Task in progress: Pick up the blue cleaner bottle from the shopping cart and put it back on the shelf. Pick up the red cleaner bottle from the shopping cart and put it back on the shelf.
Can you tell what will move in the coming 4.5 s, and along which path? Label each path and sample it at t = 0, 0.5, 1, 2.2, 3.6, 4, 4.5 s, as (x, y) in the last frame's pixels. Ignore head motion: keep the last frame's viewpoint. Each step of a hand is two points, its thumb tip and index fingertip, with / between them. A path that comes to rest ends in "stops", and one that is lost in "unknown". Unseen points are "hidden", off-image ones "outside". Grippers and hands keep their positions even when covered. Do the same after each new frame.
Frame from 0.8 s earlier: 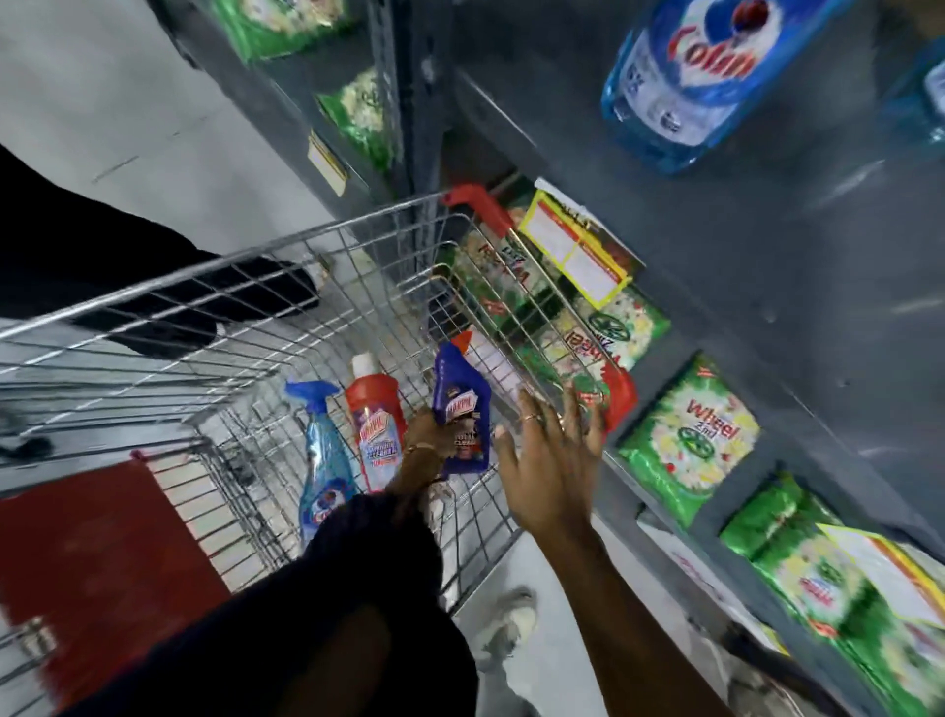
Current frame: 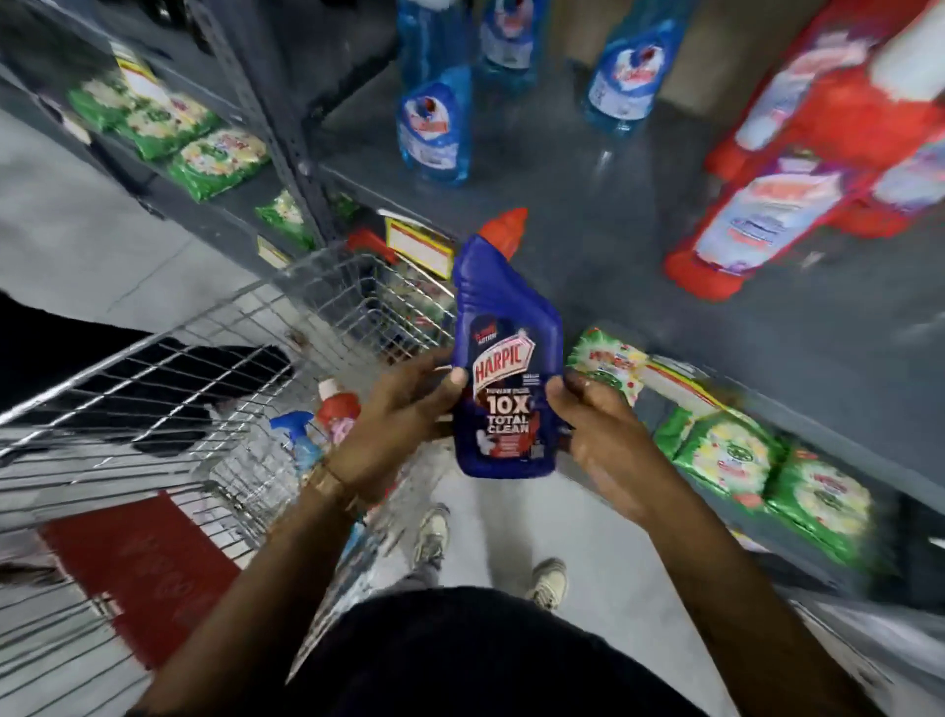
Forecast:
dark blue Harpic cleaner bottle: (506, 370) (769, 411) outside hidden hidden outside outside
red Harpic cleaner bottle: (340, 418) (340, 418) (340, 418) (340, 418) (390, 359) (589, 426) outside
left hand: (464, 375)/(482, 363) (769, 426)/(776, 402) outside (475, 406)/(474, 381) (385, 395)/(381, 361) (561, 432)/(575, 423) (842, 390)/(855, 361)
right hand: (542, 379)/(521, 377) (859, 464)/(827, 426) outside (541, 435)/(540, 402) (406, 375)/(396, 366) (620, 453)/(597, 437) (926, 434)/(907, 394)

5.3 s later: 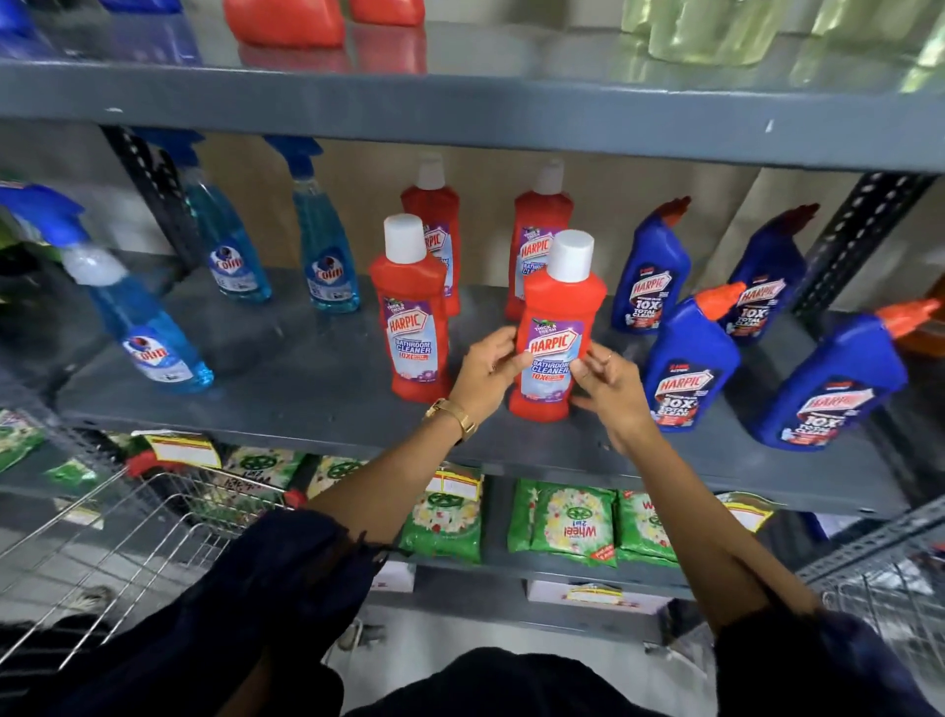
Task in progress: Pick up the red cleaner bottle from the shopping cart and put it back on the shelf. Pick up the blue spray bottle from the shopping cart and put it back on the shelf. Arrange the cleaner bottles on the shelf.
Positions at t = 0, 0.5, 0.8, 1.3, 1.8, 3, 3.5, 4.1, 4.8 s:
red Harpic cleaner bottle: (554, 336) (570, 346) (570, 346) (570, 346) (570, 346) (570, 346) (570, 346) (570, 346) (559, 337)
blue Colin spray bottle: outside outside outside outside outside (239, 360) (279, 316) stops
left hand: (529, 360)/(531, 345) (402, 451)/(412, 434) (156, 636)/(167, 622) outside outside (227, 407)/(225, 379) (256, 356)/(252, 331) (319, 415)/(301, 394) (451, 387)/(389, 351)
right hand: (571, 363)/(566, 344) (460, 444)/(457, 425) (185, 612)/(204, 592) (150, 707)/(190, 684) (148, 712)/(183, 685) (285, 398)/(272, 372) (307, 348)/(318, 323) (411, 403)/(419, 405) (496, 389)/(554, 375)

